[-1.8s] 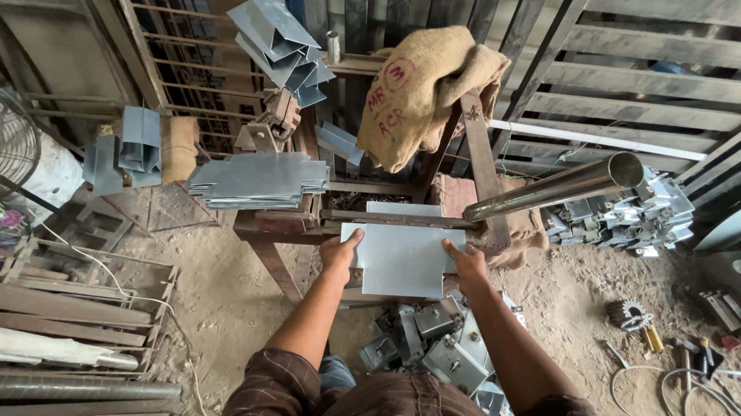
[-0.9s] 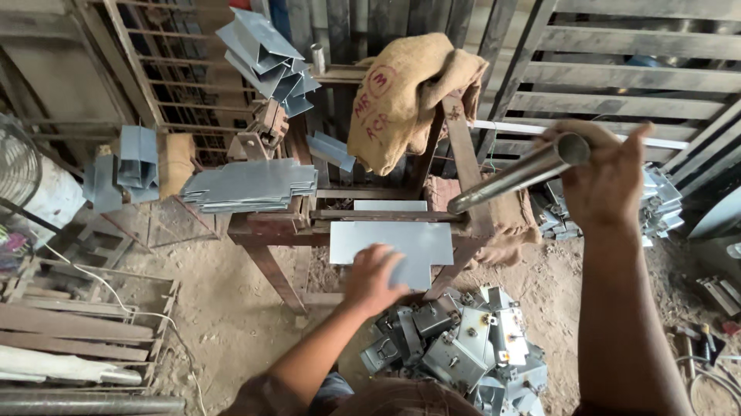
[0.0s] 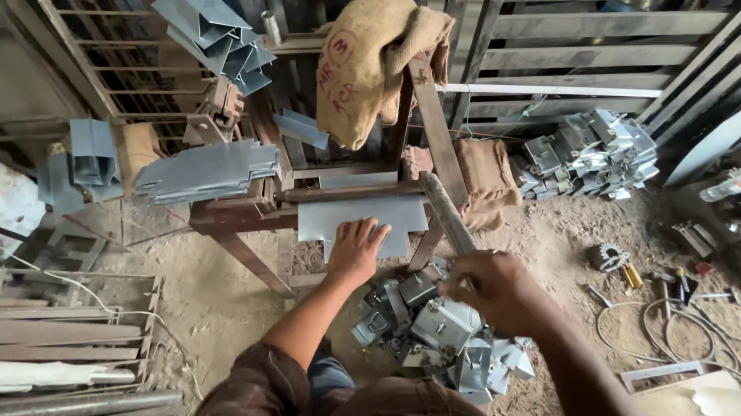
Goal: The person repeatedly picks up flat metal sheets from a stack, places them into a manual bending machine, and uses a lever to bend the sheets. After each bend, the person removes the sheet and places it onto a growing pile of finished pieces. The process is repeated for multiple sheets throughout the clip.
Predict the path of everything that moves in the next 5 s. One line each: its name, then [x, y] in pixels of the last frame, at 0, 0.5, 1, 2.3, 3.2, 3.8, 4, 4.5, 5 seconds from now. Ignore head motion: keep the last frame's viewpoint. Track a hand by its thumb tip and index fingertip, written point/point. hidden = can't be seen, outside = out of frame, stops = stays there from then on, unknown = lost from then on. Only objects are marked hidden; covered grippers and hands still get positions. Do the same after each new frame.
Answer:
notched gray metal sheet: [361, 215] [358, 217] [358, 213] [356, 176] [359, 179] [364, 192] [353, 196] [350, 201] [353, 205]
steel pipe lever: [459, 235] [440, 256] [451, 275] [443, 68] [440, 75] stops
left hand: [369, 248]/[386, 225] [368, 246]/[384, 226] [368, 252]/[383, 222] [375, 170]/[362, 158] [384, 167]/[362, 150] [343, 203]/[336, 195] [307, 217]/[290, 194] [346, 239]/[354, 235] [349, 248]/[354, 246]
right hand: [459, 292]/[459, 289] [438, 325]/[436, 298] [453, 315]/[458, 288] [445, 69]/[484, 48] [408, 188]/[417, 181] [408, 222]/[398, 218] [379, 232]/[362, 226] [367, 262]/[363, 259] [415, 275]/[412, 267]

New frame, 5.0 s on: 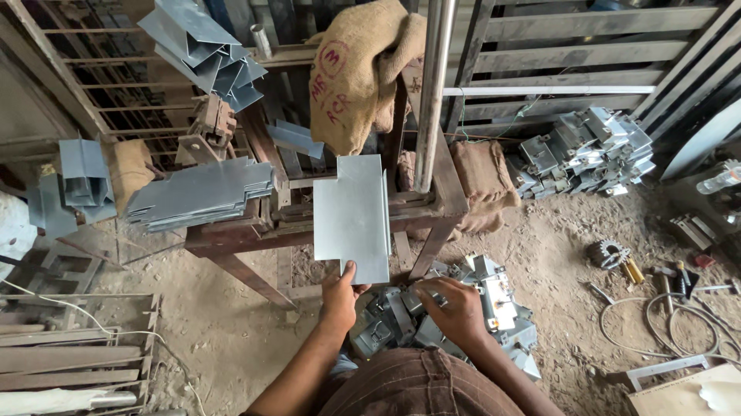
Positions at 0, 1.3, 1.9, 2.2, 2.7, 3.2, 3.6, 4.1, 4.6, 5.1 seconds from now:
notched gray metal sheet: [353, 218] [370, 260] [378, 257] [377, 259] [372, 254] [374, 255] [371, 243] [373, 249] [367, 233] [365, 233]
left hand: [351, 262]/[357, 260] [323, 269]/[331, 265] [326, 266]/[335, 267] [323, 266]/[331, 266] [319, 263]/[330, 264] [321, 263]/[330, 262] [320, 250]/[325, 249] [325, 259]/[330, 259] [318, 228]/[320, 233] [318, 233]/[319, 243]
right hand: [420, 291]/[417, 283] [433, 236]/[422, 240] [453, 228]/[425, 222] [466, 235]/[428, 224] [455, 242]/[415, 228] [451, 247]/[415, 236] [441, 223]/[417, 228] [427, 223]/[416, 224] [424, 230]/[413, 231] [415, 234]/[400, 239]

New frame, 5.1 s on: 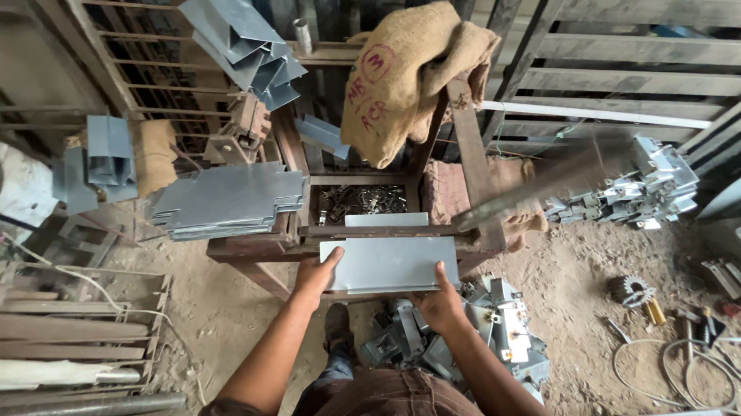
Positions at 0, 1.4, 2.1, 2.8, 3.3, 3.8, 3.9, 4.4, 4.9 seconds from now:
right hand: [442, 265]/[424, 266] [435, 253]/[440, 257] stops

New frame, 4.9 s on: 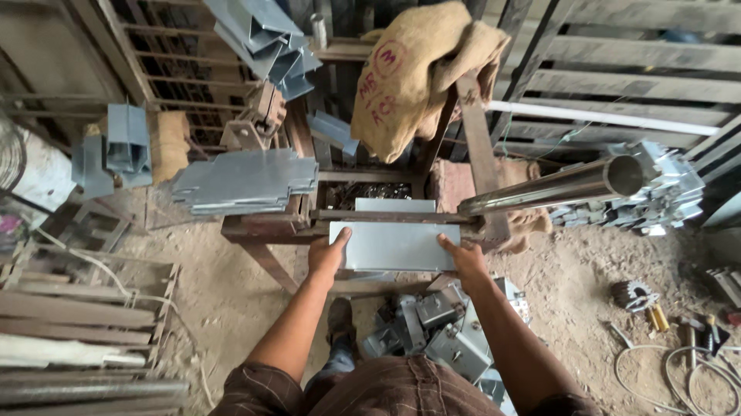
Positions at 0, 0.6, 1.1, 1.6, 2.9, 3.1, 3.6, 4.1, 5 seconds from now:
notched gray metal sheet: [394, 240] [396, 250] [389, 248] [392, 252] [395, 247] [388, 248] [389, 241] [380, 220] [386, 219]
steel pipe lever: [548, 191] [548, 202] [548, 235] [527, 355] [490, 326] [490, 313] [569, 273] [502, 141] [511, 127]
left hand: [348, 231]/[347, 240] [396, 282]/[387, 271] [414, 284]/[406, 269] [412, 271]/[408, 255] [420, 268]/[411, 253] [419, 266]/[409, 247] [423, 250]/[400, 221] [425, 231]/[413, 184] [423, 233]/[417, 188]
right hand: [440, 239]/[443, 245] [667, 125]/[581, 148] [603, 173]/[570, 188] outside [472, 395]/[495, 353] [478, 385]/[494, 345] [607, 254]/[524, 217] [502, 118]/[483, 128] [436, 235]/[442, 234]

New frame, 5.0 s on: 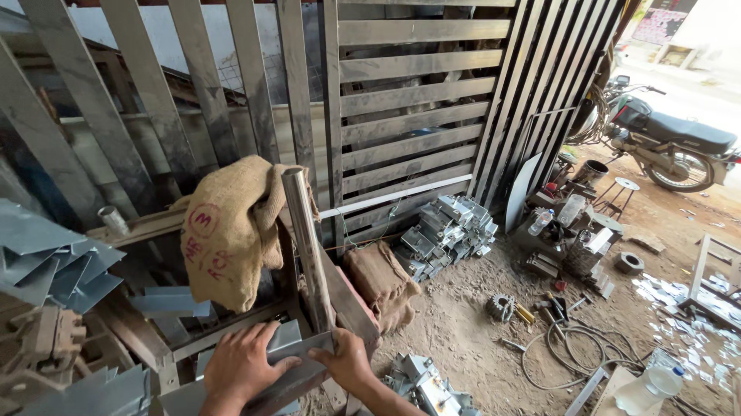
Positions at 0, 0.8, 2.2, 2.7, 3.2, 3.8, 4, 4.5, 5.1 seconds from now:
notched gray metal sheet: [252, 367] [280, 414] [267, 385] [260, 399] [274, 414] outside [283, 394] [273, 373] [273, 361]
left hand: [297, 361]/[274, 317] outside/[235, 393] outside outside outside/[277, 398] outside/[294, 389] [289, 414]/[288, 371] [283, 391]/[276, 341] [265, 374]/[269, 327]
right hand: [312, 354]/[318, 348] outside outside outside/[320, 415] [345, 408]/[333, 404] [363, 399]/[351, 395] [356, 404]/[340, 392] outside/[302, 373] [263, 414]/[269, 349]

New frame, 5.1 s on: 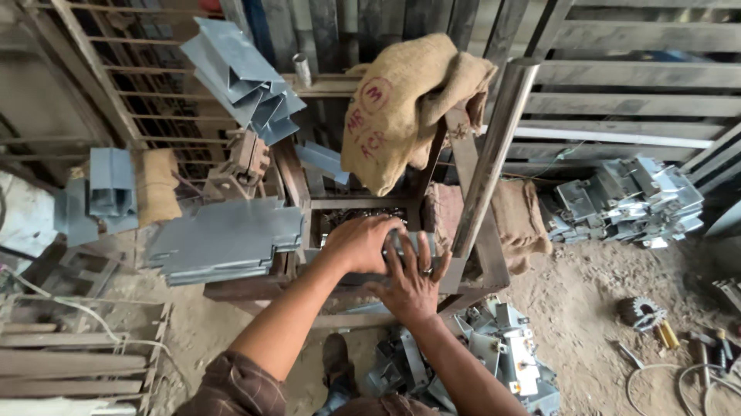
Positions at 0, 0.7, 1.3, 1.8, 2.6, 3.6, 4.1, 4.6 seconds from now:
notched gray metal sheet: [391, 254] [390, 254] [386, 247] [384, 287] [384, 294] [384, 290] [379, 255] [383, 247]
steel pipe lever: [493, 159] [493, 159] [489, 165] [514, 382] [476, 352] [477, 349] [534, 250] [487, 153]
left hand: [384, 261]/[399, 224] [387, 240]/[390, 224] [403, 259]/[395, 216] [407, 312]/[394, 287] [400, 315]/[390, 306] [402, 311]/[394, 302] [400, 280]/[399, 230] [395, 273]/[397, 219]
right hand: [369, 291]/[390, 242] [372, 290]/[362, 279] [495, 121]/[508, 109] [557, 398]/[518, 361] [465, 414]/[493, 376] outside/[495, 381] [551, 303]/[527, 271] [430, 269]/[436, 262]

